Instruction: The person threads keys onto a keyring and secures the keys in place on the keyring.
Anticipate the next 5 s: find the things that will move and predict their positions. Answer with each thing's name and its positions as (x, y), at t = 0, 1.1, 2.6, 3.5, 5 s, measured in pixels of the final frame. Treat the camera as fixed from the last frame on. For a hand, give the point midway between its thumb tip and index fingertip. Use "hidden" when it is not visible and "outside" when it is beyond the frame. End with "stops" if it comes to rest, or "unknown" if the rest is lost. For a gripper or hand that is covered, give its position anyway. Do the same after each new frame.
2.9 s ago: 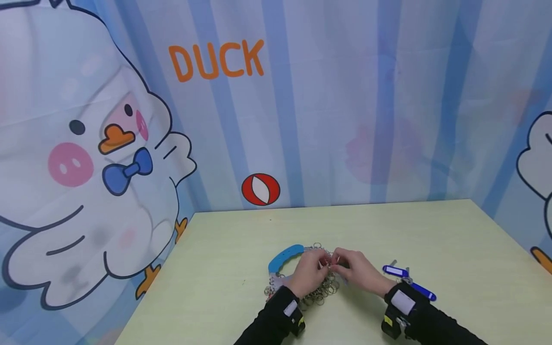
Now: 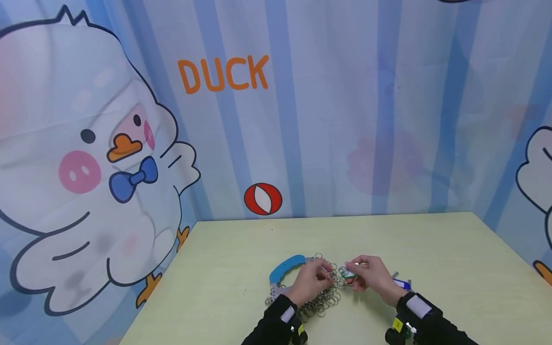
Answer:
key with green tag: (348, 273) (349, 273) (354, 285) (357, 292) hidden
key with blue tag: (400, 283) (400, 283) (400, 283) hidden (341, 282)
left hand: (328, 269) (326, 269) (326, 283) (326, 286) (323, 276)
right hand: (341, 258) (341, 258) (351, 265) (378, 275) (325, 277)

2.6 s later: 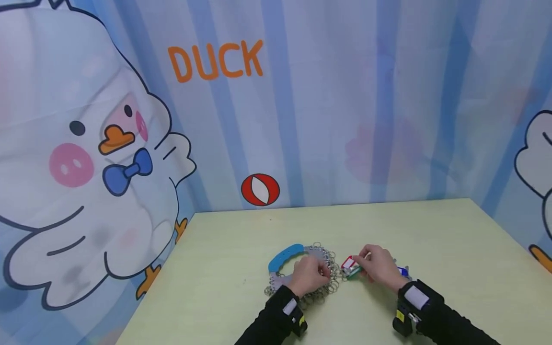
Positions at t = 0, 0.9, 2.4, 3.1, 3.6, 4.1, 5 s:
key with blue tag: (402, 271) hidden (340, 269) (343, 278) (346, 281) (339, 274) (339, 276)
right hand: (350, 252) (377, 261) (324, 265) stops

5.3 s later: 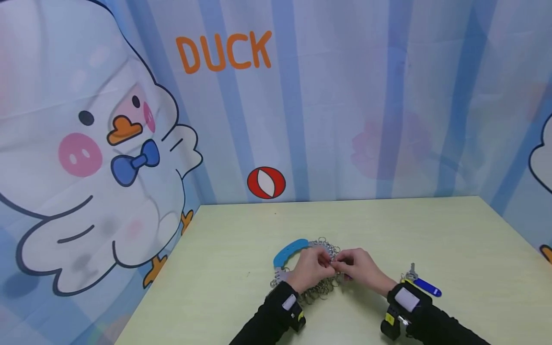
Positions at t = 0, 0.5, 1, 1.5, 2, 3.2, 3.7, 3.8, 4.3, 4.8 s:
key with blue tag: (345, 275) (344, 275) (342, 266) (347, 276) (346, 275) (342, 273) (347, 256) (347, 255) (353, 259) (352, 262)
right hand: (328, 257) (330, 256) (327, 258) (328, 258) (328, 258) (330, 262) (334, 249) (335, 246) (342, 246) (342, 248)

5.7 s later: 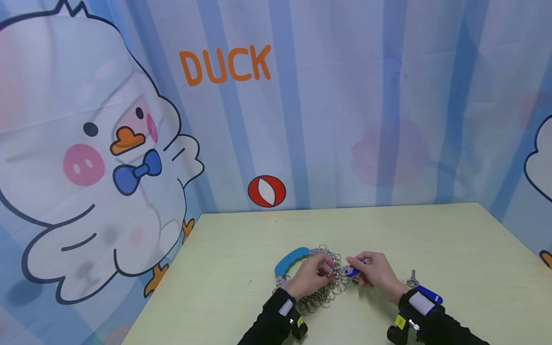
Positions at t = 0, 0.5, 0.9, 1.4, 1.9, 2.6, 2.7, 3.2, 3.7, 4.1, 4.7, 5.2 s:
key with blue tag: (354, 269) (347, 278) (347, 277) (347, 277) (348, 277) (350, 281) (350, 280) (351, 291) stops
key with yellow tag: hidden hidden hidden hidden hidden hidden hidden hidden (414, 301) (400, 290) (346, 289) hidden
left hand: (327, 266) (326, 269) (326, 269) (326, 269) (326, 270) (328, 282) (329, 282) (330, 283) (328, 283) (329, 278) (327, 273) (322, 271)
right hand: (343, 254) (342, 257) (343, 257) (343, 257) (343, 257) (350, 261) (351, 261) (366, 254) (390, 272) (378, 271) (332, 268) (326, 274)

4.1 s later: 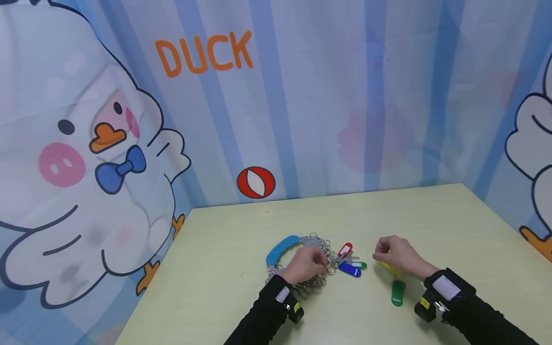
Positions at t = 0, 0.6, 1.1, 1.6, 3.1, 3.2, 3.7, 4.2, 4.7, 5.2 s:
key with yellow tag: (388, 267) (338, 270) hidden hidden hidden hidden (332, 281) (334, 271) (335, 261) (336, 265)
left hand: (322, 261) (319, 257) (315, 256) (315, 260) (320, 255) (320, 255) (321, 256) (317, 255) stops
right hand: (368, 251) (324, 252) (319, 258) (320, 258) (326, 248) (328, 246) (323, 250) unknown

